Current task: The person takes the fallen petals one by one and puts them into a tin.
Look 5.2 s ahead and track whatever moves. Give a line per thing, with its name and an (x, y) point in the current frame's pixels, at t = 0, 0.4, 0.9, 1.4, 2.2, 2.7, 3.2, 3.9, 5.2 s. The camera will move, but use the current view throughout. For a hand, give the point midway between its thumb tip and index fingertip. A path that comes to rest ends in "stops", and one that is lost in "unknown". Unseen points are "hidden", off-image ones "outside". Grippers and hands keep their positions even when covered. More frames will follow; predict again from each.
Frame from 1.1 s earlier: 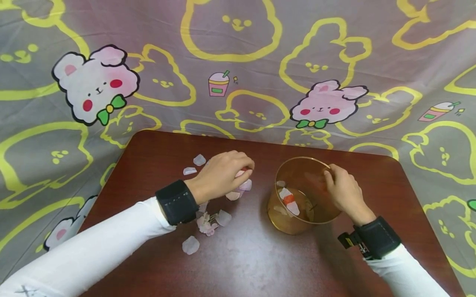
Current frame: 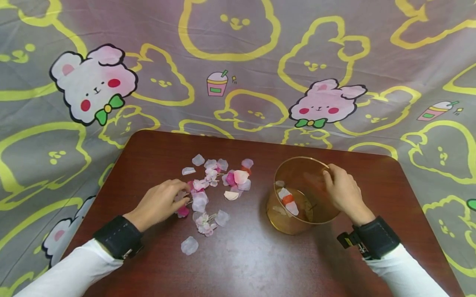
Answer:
deep pink petal: (183, 212) (178, 206) (173, 205) (169, 202) (168, 182) (183, 158) (218, 144) hidden (280, 222)
left hand: (181, 194) (172, 201) (167, 202) (166, 201) (167, 183) (184, 161) (215, 147) (272, 172) (279, 174)

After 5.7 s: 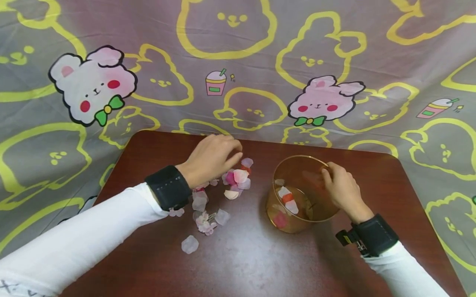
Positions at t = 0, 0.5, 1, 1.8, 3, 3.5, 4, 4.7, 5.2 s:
pale pink flower sprig: (176, 211) (176, 211) (176, 211) (172, 211) (175, 197) (180, 174) (195, 165) (245, 158) (282, 173)
left hand: (231, 155) (193, 164) (171, 193) (166, 202) (163, 189) (169, 169) (186, 158) (233, 149) (270, 161)

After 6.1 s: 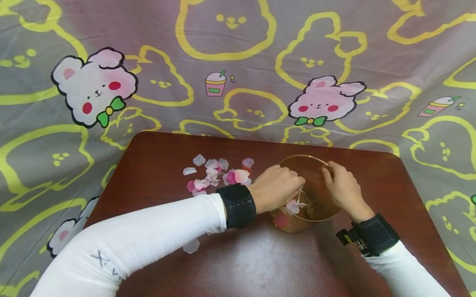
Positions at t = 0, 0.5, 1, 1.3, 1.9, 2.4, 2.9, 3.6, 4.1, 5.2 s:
pale pink flower sprig: (297, 205) (282, 212) stops
narrow white petal: (190, 171) (190, 171) (190, 171) (190, 171) (190, 171) (191, 172) (190, 174) (194, 156) (214, 139) (286, 171)
left hand: (285, 189) (282, 171) (238, 151) (210, 154) (186, 164) (183, 171) (180, 173) (184, 156) (204, 141) (271, 170)

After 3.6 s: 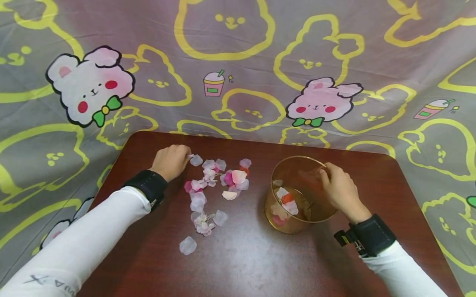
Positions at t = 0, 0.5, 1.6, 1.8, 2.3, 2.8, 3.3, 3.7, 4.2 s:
narrow white petal: (191, 156) (212, 139) (284, 172) (290, 178) (291, 190) (282, 191) (276, 194) stops
left hand: (182, 156) (202, 141) (269, 171) (275, 177) (276, 191) (278, 189) (255, 164) (220, 173) (187, 197)

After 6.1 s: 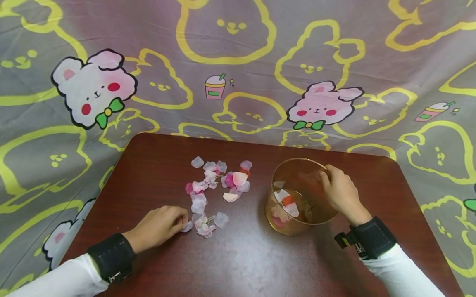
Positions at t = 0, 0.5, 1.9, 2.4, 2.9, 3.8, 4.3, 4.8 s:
round white petal: (187, 226) (193, 198) (289, 173) (298, 202) (285, 227) stops
left hand: (177, 222) (186, 196) (276, 172) (284, 194) (285, 189) (216, 162) (186, 176) (182, 186)

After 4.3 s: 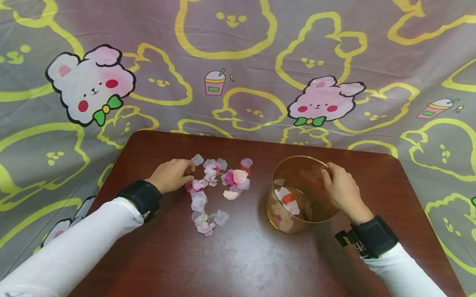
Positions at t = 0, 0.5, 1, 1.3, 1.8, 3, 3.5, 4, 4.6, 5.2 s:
rose pink petal: (189, 186) (189, 186) (188, 183) (190, 174) (205, 156) (284, 164) (296, 190) (282, 218) stops
left hand: (186, 174) (181, 184) (178, 182) (178, 172) (193, 154) (268, 161) (280, 184) (281, 191) (263, 173) (215, 189)

